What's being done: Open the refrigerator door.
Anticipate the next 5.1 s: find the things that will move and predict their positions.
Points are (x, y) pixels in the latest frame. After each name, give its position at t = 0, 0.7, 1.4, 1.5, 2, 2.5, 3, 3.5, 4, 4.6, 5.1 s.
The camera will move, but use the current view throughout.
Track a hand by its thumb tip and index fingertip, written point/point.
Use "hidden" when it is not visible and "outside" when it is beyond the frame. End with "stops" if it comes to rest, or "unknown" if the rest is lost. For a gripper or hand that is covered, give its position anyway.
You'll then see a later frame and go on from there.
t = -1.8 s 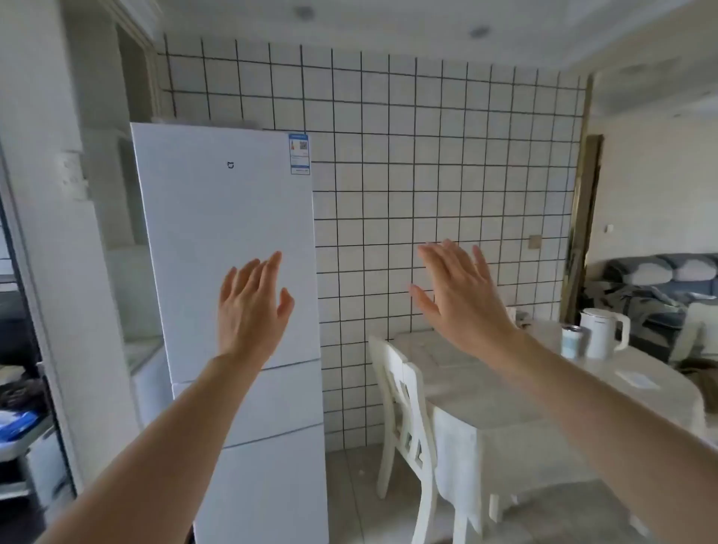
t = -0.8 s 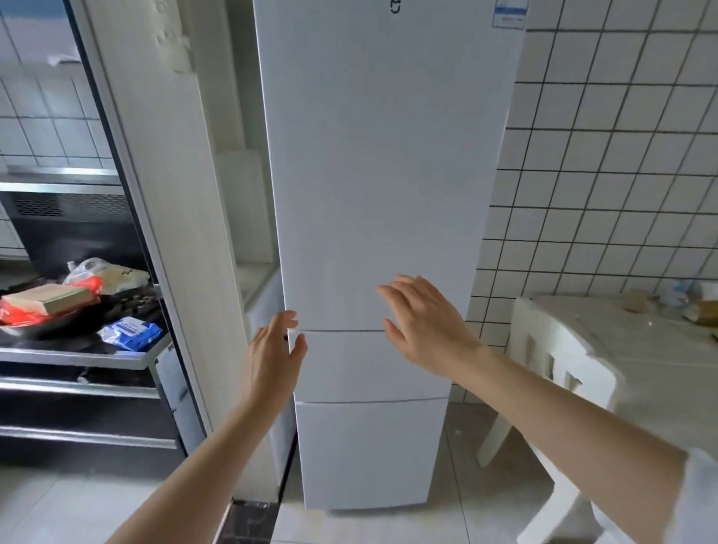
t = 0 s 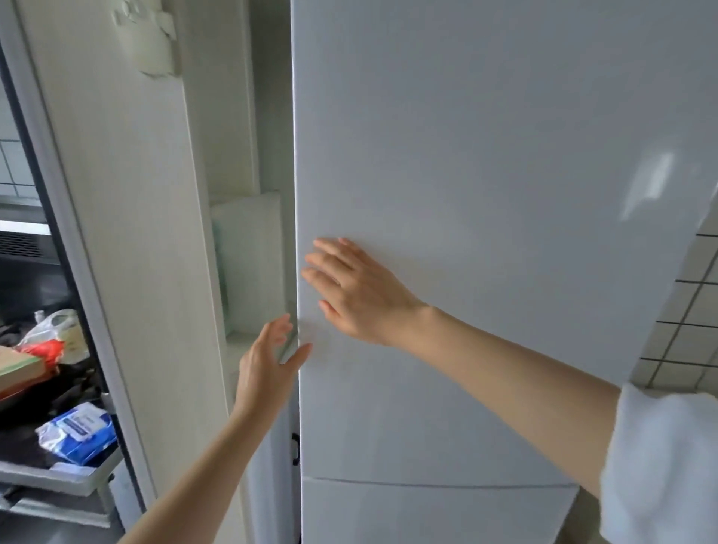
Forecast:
white upper refrigerator door: (477, 219) (467, 220) (464, 270) (468, 287) (574, 337) outside outside outside outside (602, 386) (602, 386)
left hand: (309, 347)/(291, 320) (324, 347)/(313, 326) (305, 405)/(304, 370) (296, 423)/(307, 376) outside unknown
right hand: (327, 294)/(314, 267) (301, 289)/(309, 271) (286, 320)/(295, 306) (292, 349)/(303, 309) outside unknown

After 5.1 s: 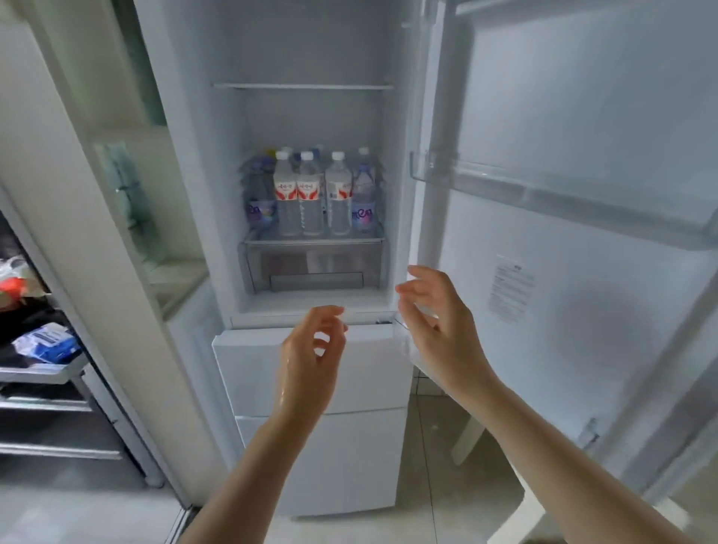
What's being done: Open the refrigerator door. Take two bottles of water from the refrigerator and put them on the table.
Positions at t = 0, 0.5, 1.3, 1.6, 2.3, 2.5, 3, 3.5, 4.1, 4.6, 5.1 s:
blue-capped water bottle with purple lettering: (259, 202) (259, 202) (259, 202) (261, 198) (263, 202) (264, 205) (263, 202) (272, 254) (399, 477) outside outside
white-capped water bottle with red and white label: (286, 196) (286, 196) (286, 196) (287, 191) (285, 195) (288, 197) (303, 198) (312, 273) outside hidden outside
left hand: (337, 328)/(346, 315) (248, 264)/(249, 250) (266, 197)/(259, 189) (270, 200)/(257, 196) (272, 206)/(256, 202) (274, 211)/(256, 204) (275, 204)/(254, 194) (276, 270)/(259, 246) (385, 541)/(400, 452) outside outside
right hand: (402, 299)/(406, 271) (298, 241)/(305, 225) (273, 185)/(291, 168) (272, 189)/(296, 172) (267, 191)/(288, 170) (271, 192)/(292, 172) (287, 190)/(312, 168) (291, 261)/(321, 250) outside unknown

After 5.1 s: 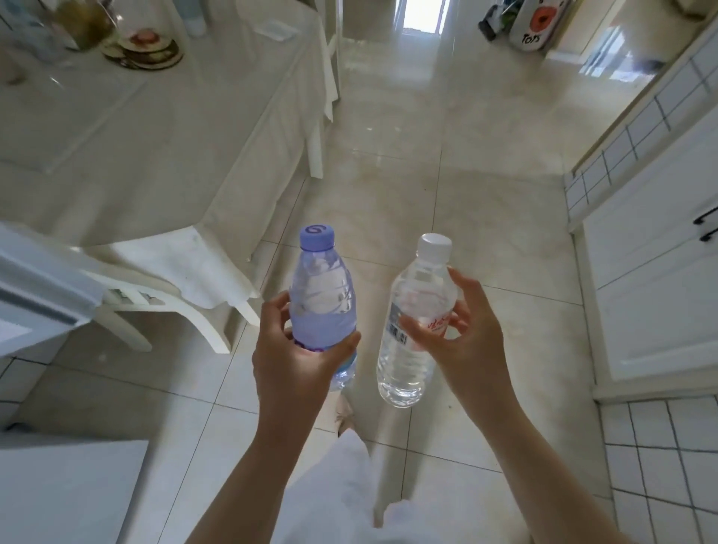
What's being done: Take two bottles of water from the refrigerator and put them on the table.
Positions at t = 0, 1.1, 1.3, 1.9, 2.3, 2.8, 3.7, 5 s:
blue-capped water bottle with purple lettering: (323, 312) (228, 80) (186, 80) (54, 84) (47, 117) (53, 127) (52, 119) (52, 119)
white-capped water bottle with red and white label: (416, 323) (278, 42) (233, 36) (94, 37) (63, 69) (60, 87) stops
left hand: (359, 339)/(305, 295) (254, 85)/(215, 83) (209, 77)/(178, 89) (81, 85)/(39, 88) (68, 114)/(30, 122) (71, 117)/(43, 136) (63, 123)/(26, 123) (316, 219)/(306, 212)
right hand: (399, 322)/(438, 271) (268, 44)/outside (223, 38)/outside (83, 39)/(80, 8) (53, 76)/(49, 44) (52, 97)/(49, 67) (62, 83)/(57, 63) (297, 185)/(278, 189)

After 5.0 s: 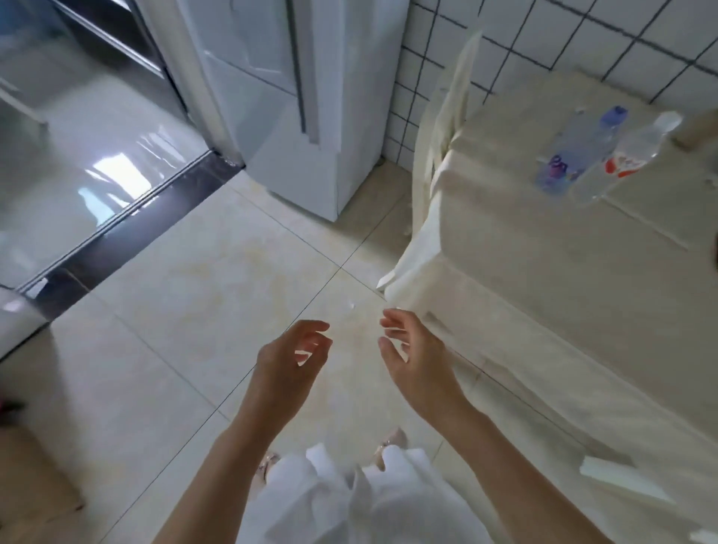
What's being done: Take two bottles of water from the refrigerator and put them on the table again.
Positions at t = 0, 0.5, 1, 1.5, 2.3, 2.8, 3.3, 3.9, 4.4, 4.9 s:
left hand: (323, 345)/(330, 331) (45, 363)/(46, 345) (27, 216)/(33, 205) (83, 64)/(88, 54) outside outside outside outside outside outside
right hand: (381, 337)/(380, 313) (109, 336)/(117, 314) (65, 189)/(74, 176) (118, 41)/(127, 33) outside outside outside outside outside outside

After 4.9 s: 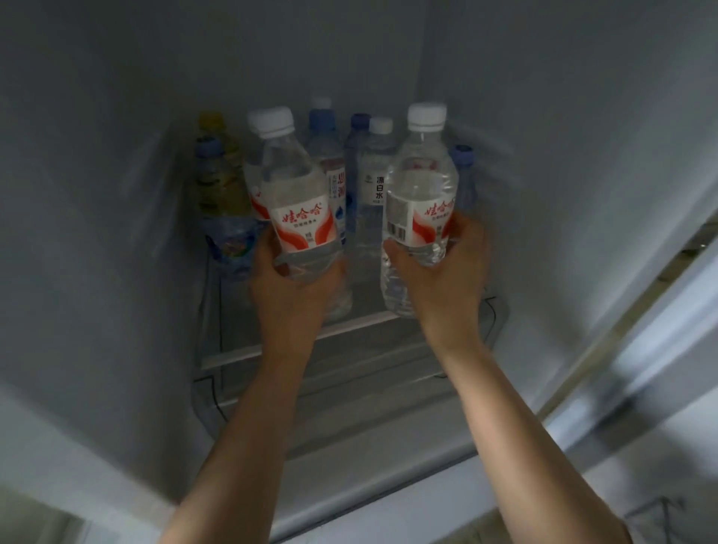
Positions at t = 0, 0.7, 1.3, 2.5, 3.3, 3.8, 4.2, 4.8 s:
white-capped water bottle with red and white label: (303, 221) (463, 373) outside hidden outside outside outside outside
white-capped water bottle with red and white label: (418, 215) (581, 430) outside hidden outside outside outside outside
left hand: (343, 260)/(296, 226) (499, 466)/(445, 370) outside unknown
right hand: (388, 245)/(436, 217) (531, 468)/(621, 454) unknown

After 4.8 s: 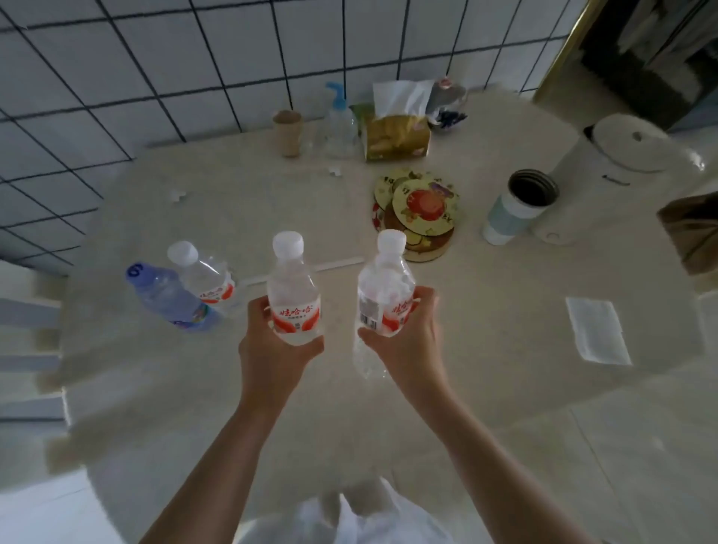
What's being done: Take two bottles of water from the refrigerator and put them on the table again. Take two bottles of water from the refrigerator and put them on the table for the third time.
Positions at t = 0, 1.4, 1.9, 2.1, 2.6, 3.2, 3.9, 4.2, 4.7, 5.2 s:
white-capped water bottle with red and white label: (295, 305) (275, 281) (276, 277) (275, 270) (275, 270) (275, 270) (275, 270) hidden hidden hidden
white-capped water bottle with red and white label: (384, 305) (332, 270) (333, 270) (327, 262) (327, 262) (327, 262) (327, 262) hidden hidden hidden
left hand: (327, 338)/(281, 299) (296, 290)/(259, 265) (296, 291)/(256, 264) (292, 294)/(253, 266) (271, 331)/(261, 313) outside outside outside outside outside
right hand: (356, 329)/(400, 291) (298, 280)/(334, 248) (303, 283)/(331, 248) (307, 286)/(338, 252) (323, 322)/(337, 297) outside/(356, 526) outside outside outside outside

